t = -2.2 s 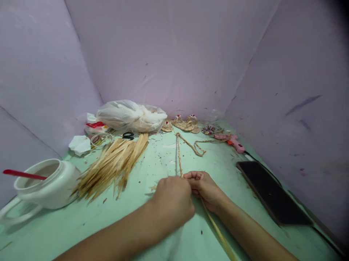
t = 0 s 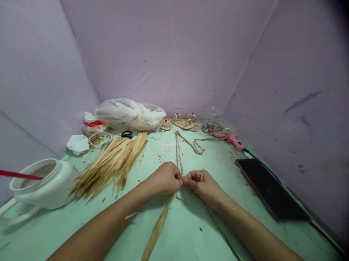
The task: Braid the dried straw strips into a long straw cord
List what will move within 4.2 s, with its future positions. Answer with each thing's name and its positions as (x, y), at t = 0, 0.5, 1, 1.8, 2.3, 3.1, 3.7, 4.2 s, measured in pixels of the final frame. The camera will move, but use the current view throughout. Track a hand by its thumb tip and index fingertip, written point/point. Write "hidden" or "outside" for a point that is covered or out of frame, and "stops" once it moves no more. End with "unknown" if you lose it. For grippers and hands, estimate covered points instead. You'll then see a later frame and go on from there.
dried straw strip: hidden hidden hidden (125, 157) (142, 194) (154, 208) (152, 210) (164, 215)
left hand: (178, 184)/(178, 190) (145, 156)/(145, 159) unknown

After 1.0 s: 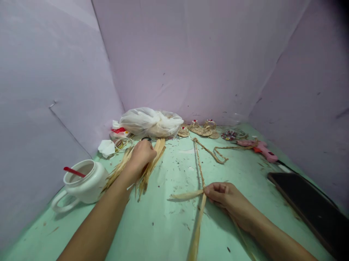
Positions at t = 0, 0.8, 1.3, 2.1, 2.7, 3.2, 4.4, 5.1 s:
dried straw strip: hidden (149, 162) (162, 200) (177, 216) (175, 217) (187, 224) (217, 236) (249, 237)
right hand: (201, 188)/(207, 197) (202, 189)/(210, 198) (204, 192)/(210, 197) (205, 191)/(210, 196) (205, 190)/(209, 195) (205, 191)/(210, 196) (208, 191)/(205, 196) (209, 188)/(208, 192)

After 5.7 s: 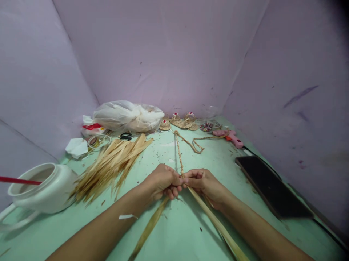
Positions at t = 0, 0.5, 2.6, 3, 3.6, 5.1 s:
left hand: (184, 183)/(183, 185) (183, 183)/(181, 185) (178, 189)/(176, 196) (192, 205)/(194, 206) (184, 183)/(180, 192) (185, 186)/(184, 195)
right hand: (181, 181)/(183, 183) (185, 184)/(185, 186) (181, 182)/(185, 187) (180, 184)/(185, 187) (182, 183)/(186, 189) (226, 243)/(235, 245)

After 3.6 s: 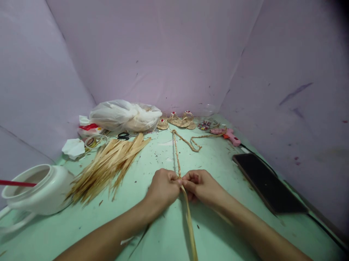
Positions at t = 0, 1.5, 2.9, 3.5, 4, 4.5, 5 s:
left hand: (181, 182)/(177, 191) (182, 184)/(181, 194) (180, 184)/(177, 194) (180, 186)/(173, 192) (181, 189)/(177, 194) (183, 186)/(173, 188) (177, 189)/(171, 194)
right hand: (180, 182)/(183, 187) (222, 240)/(231, 241) (181, 192)/(186, 194) (186, 185)/(193, 194) (186, 202)/(179, 197) (184, 174)/(187, 181) (182, 187)/(185, 191)

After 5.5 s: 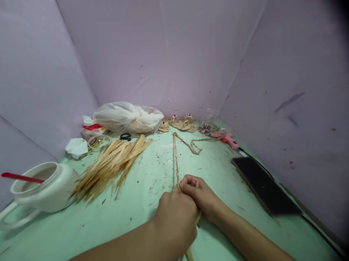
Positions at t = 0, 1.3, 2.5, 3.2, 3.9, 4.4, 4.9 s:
left hand: (196, 215)/(193, 215) (184, 187)/(185, 193) (178, 194)/(176, 196) (182, 193)/(178, 195) unknown
right hand: (179, 187)/(182, 189) (180, 183)/(183, 187) (188, 201)/(187, 207) (184, 185)/(183, 188) (177, 188)/(178, 196) (177, 190)/(178, 194) (185, 197)/(183, 204)

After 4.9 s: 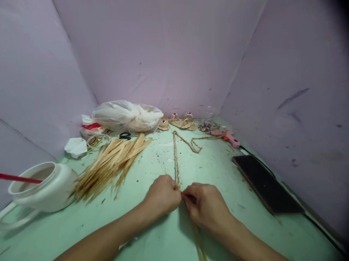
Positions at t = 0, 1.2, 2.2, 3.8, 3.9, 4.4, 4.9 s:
braided straw cord: (177, 159) (184, 154) (178, 147) (180, 134) (179, 137) (192, 149) (190, 160)
left hand: (174, 196)/(173, 200) (174, 184)/(175, 187) (170, 175)/(165, 179) (139, 148)/(137, 154) (136, 146)/(135, 152) (144, 143)/(146, 149) (158, 152)/(156, 156)
right hand: (185, 196)/(183, 203) (172, 126)/(178, 130) (175, 126)/(176, 128) (208, 125)/(210, 122) (191, 127)/(188, 125) (164, 138)/(167, 142) (169, 134)/(169, 139)

